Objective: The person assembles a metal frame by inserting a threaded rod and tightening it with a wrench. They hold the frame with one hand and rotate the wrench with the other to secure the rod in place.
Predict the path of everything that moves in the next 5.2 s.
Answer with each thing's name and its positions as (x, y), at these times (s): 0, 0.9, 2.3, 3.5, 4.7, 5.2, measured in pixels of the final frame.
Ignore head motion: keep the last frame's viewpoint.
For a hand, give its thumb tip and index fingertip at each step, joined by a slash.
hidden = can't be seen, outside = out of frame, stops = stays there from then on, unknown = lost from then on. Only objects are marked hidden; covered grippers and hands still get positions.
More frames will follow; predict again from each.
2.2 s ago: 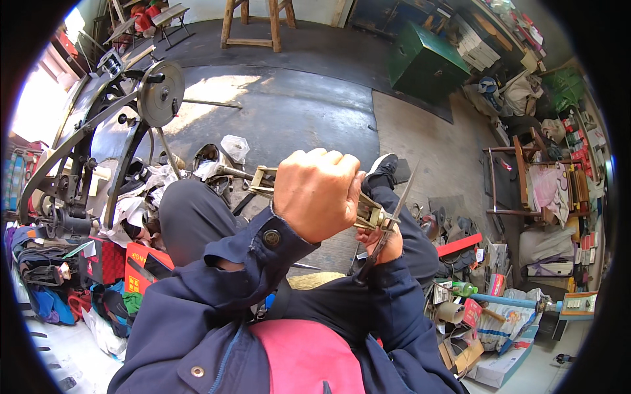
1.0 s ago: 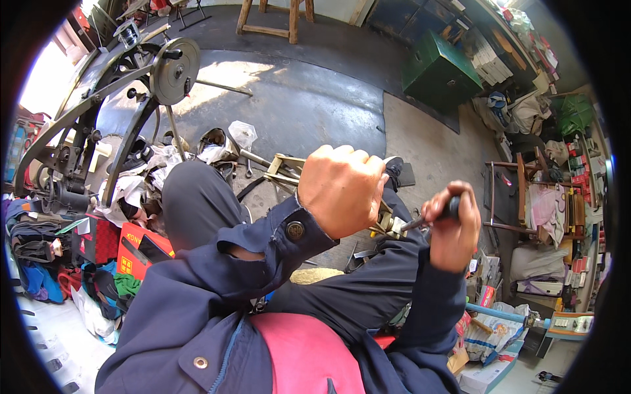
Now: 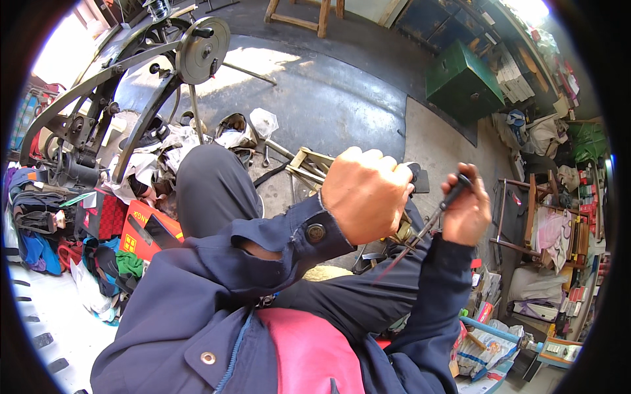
brass-colored metal frame with threaded rod: (325, 175) (325, 175) (351, 192) (335, 176) (330, 179) (314, 176)
long steel tool with black handle: (424, 230) (409, 252) (373, 221) (388, 207) (391, 222) (403, 222)
left hand: (405, 189)/(396, 186) (408, 191)/(397, 186) (372, 166)/(361, 161) (366, 161)/(355, 157) (376, 171)/(366, 167) (379, 179)/(370, 170)
right hand: (481, 186)/(468, 171) (401, 237)/(383, 232) (408, 167)/(404, 159) (373, 230)/(353, 227) (354, 267)/(366, 253) (383, 209)/(373, 205)

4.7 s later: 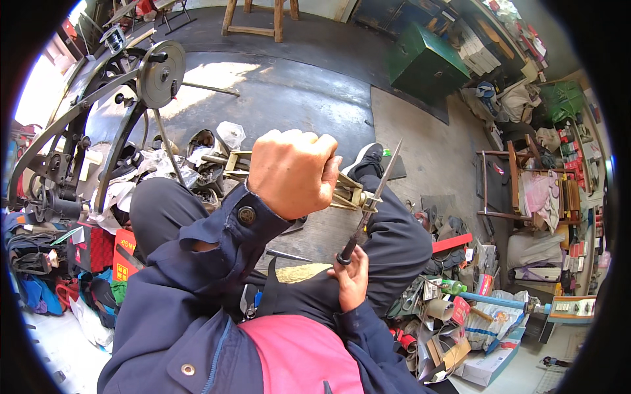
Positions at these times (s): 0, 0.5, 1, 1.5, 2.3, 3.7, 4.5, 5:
brass-colored metal frame with threaded rod: (291, 177) (276, 177) (269, 173) (274, 174) stops
long steel tool with black handle: (368, 211) (381, 209) (393, 201) (386, 218) (391, 218) (383, 223) (403, 202) (391, 224)
left hand: (335, 162)/(324, 159) (339, 169)/(328, 161) (346, 175)/(336, 167) (355, 179)/(343, 166) (354, 183)/(348, 172) (352, 179)/(344, 169) (355, 182)/(345, 171) (355, 188)/(346, 176)
right hand: (338, 261)/(348, 245) (359, 200)/(349, 198) (446, 167)/(433, 164) (350, 267)/(356, 249) (435, 225)/(427, 213) (379, 268)/(390, 240) (458, 162)/(442, 162) (347, 260)/(348, 246)

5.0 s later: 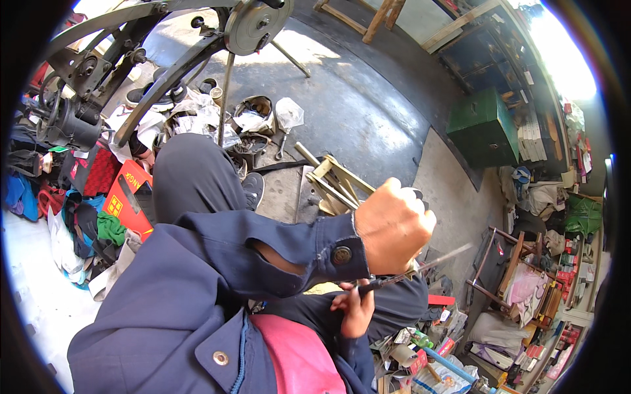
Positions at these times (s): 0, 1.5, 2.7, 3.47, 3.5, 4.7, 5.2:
long steel tool with black handle: (409, 273) (421, 264) (420, 266) (419, 268) (418, 267) (419, 285) (422, 285)
right hand: (357, 289)/(362, 275) (439, 217)/(437, 199) (457, 222)/(454, 203) (369, 268)/(366, 259) (377, 259)/(374, 250) (395, 238)/(392, 224) (451, 317)/(439, 304)

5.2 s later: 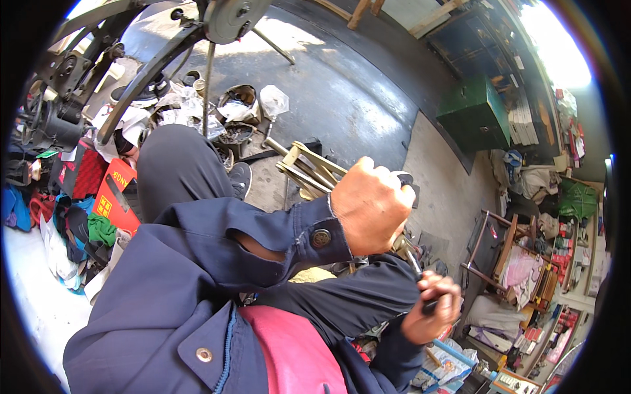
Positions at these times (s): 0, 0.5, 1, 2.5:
long steel tool with black handle: (416, 269) (408, 254) (426, 252) (404, 267)
right hand: (447, 301)/(435, 288) (361, 249)/(360, 239) (488, 239)/(477, 220) (407, 305)/(391, 290)

